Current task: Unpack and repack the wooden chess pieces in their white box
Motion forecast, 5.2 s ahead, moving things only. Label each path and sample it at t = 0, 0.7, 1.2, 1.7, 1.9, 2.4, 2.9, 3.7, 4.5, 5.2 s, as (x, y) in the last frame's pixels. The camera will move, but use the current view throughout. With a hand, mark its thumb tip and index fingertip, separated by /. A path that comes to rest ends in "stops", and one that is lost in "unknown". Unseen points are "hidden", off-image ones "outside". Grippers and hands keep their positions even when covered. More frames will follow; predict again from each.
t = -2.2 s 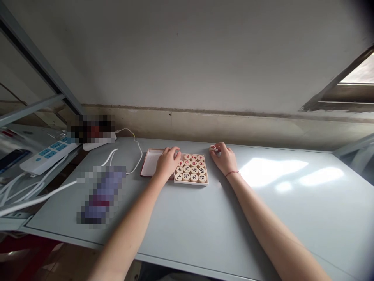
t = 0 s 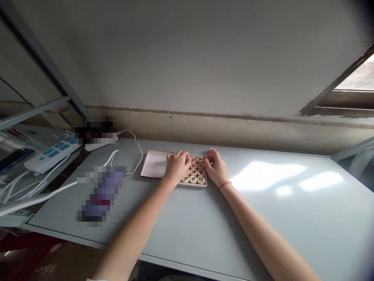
round wooden chess piece: hidden (200, 161) (229, 150) (225, 153) (223, 155) (223, 155) (223, 155) (224, 155) (219, 154) hidden
round wooden chess piece: hidden (193, 156) (180, 150) (192, 156) (197, 159) (229, 147) (227, 153) (226, 152) (219, 151) (219, 151)
left hand: (189, 158)/(190, 159) (198, 155)/(199, 153) (184, 151)/(183, 144) (196, 159)/(195, 150) (195, 162)/(199, 151) (192, 160)/(198, 154) (192, 160)/(198, 159) (187, 158)/(192, 158) (184, 157)/(188, 157) (193, 159)/(190, 163)
right hand: (205, 158)/(205, 154) (197, 162)/(197, 156) (226, 151)/(229, 148) (210, 155)/(208, 153) (193, 162)/(194, 156) (227, 149)/(229, 145) (226, 155)/(224, 154) (225, 155)/(224, 153) (218, 155)/(220, 152) (201, 158)/(202, 155)

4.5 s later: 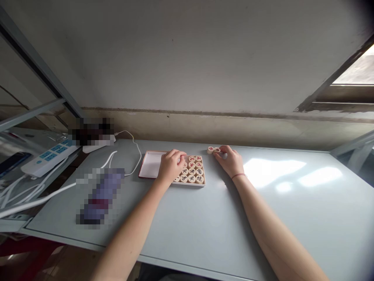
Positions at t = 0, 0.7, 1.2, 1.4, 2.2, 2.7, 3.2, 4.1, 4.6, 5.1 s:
round wooden chess piece: hidden hidden (197, 158) (197, 156) (225, 153) stops
round wooden chess piece: hidden hidden hidden (189, 158) (188, 154) (211, 148) (227, 151) (224, 151) stops
left hand: (182, 156)/(186, 156) (192, 158)/(189, 162) (196, 158)/(196, 156) (195, 157)/(195, 156) (191, 157)/(190, 148) (193, 162)/(196, 153) (186, 159)/(190, 157) (196, 156)/(192, 165) (200, 158)/(197, 160) (196, 159)/(196, 159)
right hand: (216, 154)/(218, 151) (199, 157)/(200, 154) (197, 161)/(196, 154) (200, 158)/(199, 153) (220, 151)/(219, 150) (211, 152)/(211, 146) (225, 155)/(227, 153) (200, 156)/(202, 153) (204, 155)/(202, 156) (200, 163)/(199, 155)

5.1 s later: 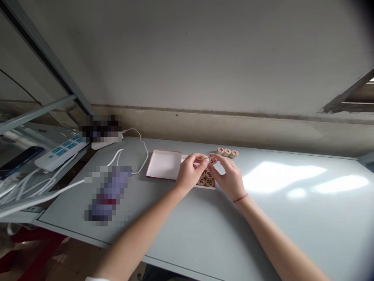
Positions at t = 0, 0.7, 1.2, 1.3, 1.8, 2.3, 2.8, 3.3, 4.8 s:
round wooden chess piece: (213, 160) (246, 158) (241, 157) stops
round wooden chess piece: (199, 160) (196, 156) (208, 166) (209, 168) (246, 156) (243, 154) stops
left hand: (207, 160)/(207, 160) (201, 159)/(199, 151) (210, 170)/(213, 158) (208, 170)/(213, 159) (210, 171)/(215, 167) (203, 167)/(208, 168) (185, 162)/(190, 162) (187, 164)/(191, 164) (186, 164)/(186, 168)
right hand: (211, 165)/(209, 156) (242, 159)/(243, 159) (213, 170)/(213, 163) (208, 172)/(208, 167) (244, 156)/(243, 154) (241, 158)/(240, 154) (239, 158)/(242, 153) (235, 158)/(242, 151) (209, 164)/(208, 161)

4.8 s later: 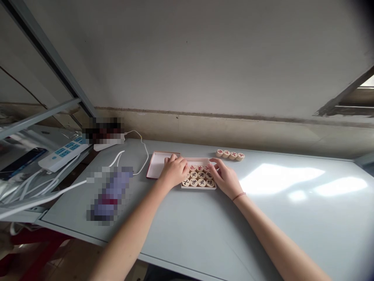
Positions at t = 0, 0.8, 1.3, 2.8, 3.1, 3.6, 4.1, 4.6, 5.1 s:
round wooden chess piece: hidden (207, 166) (228, 164) (222, 165) (221, 163) (221, 161) stops
round wooden chess piece: hidden (198, 165) (186, 161) (223, 161) (223, 159) (221, 158) stops
left hand: (187, 165)/(186, 169) (206, 165)/(208, 161) (194, 159)/(193, 157) (184, 156)/(185, 154) (184, 160)/(188, 158) (180, 164)/(183, 160) (186, 161)/(186, 162) (193, 164)/(192, 170) (193, 165)/(192, 170)
right hand: (209, 165)/(208, 162) (205, 171)/(208, 160) (226, 163)/(226, 160) (222, 166)/(220, 162) (221, 162)/(219, 159) (220, 161)/(220, 158) (210, 165)/(209, 164) (207, 166)/(207, 168) (207, 166)/(207, 168)

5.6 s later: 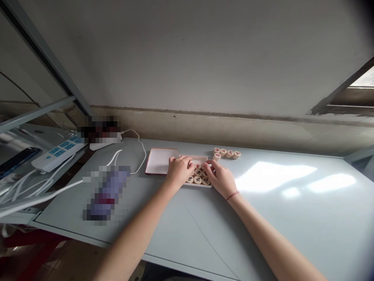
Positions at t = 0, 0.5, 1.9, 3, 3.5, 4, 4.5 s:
round wooden chess piece: hidden (202, 164) (224, 161) stops
round wooden chess piece: hidden (193, 164) (225, 158) stops
left hand: (191, 162)/(194, 163) (202, 163)/(202, 160) (202, 171)/(202, 159) (194, 166)/(198, 160) (196, 164)/(193, 168) (198, 162)/(195, 167) (204, 164)/(206, 165)
right hand: (204, 164)/(204, 166) (202, 169)/(202, 164) (223, 159)/(224, 156) (225, 161)/(224, 158) (204, 167)/(202, 167) (205, 166)/(204, 164) (205, 170)/(204, 164)

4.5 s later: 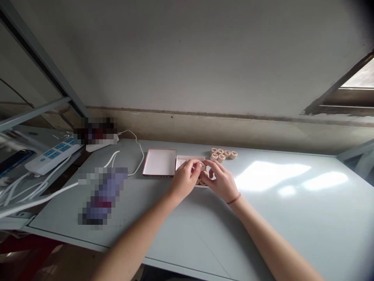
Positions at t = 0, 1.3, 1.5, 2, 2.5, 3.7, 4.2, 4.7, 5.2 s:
round wooden chess piece: (203, 166) (228, 161) stops
round wooden chess piece: (195, 166) (199, 169) (224, 158) (229, 159) stops
round wooden chess piece: hidden hidden hidden hidden hidden (213, 161) (235, 166) stops
round wooden chess piece: hidden hidden hidden hidden hidden (194, 162) (191, 156) (205, 167) (242, 160)
left hand: (201, 165)/(203, 165) (202, 172)/(204, 164) (203, 173)/(205, 162) (199, 172)/(205, 165) (197, 165)/(198, 166) (201, 161)/(200, 161) (194, 160)/(194, 152) (207, 172)/(211, 163) (202, 169)/(207, 165)
right hand: (203, 171)/(201, 165) (199, 171)/(198, 170) (219, 161)/(219, 157) (227, 163)/(229, 159) (210, 163)/(209, 161) (212, 164)/(212, 158) (234, 166)/(238, 168) (203, 169)/(203, 169) (240, 162)/(242, 159)

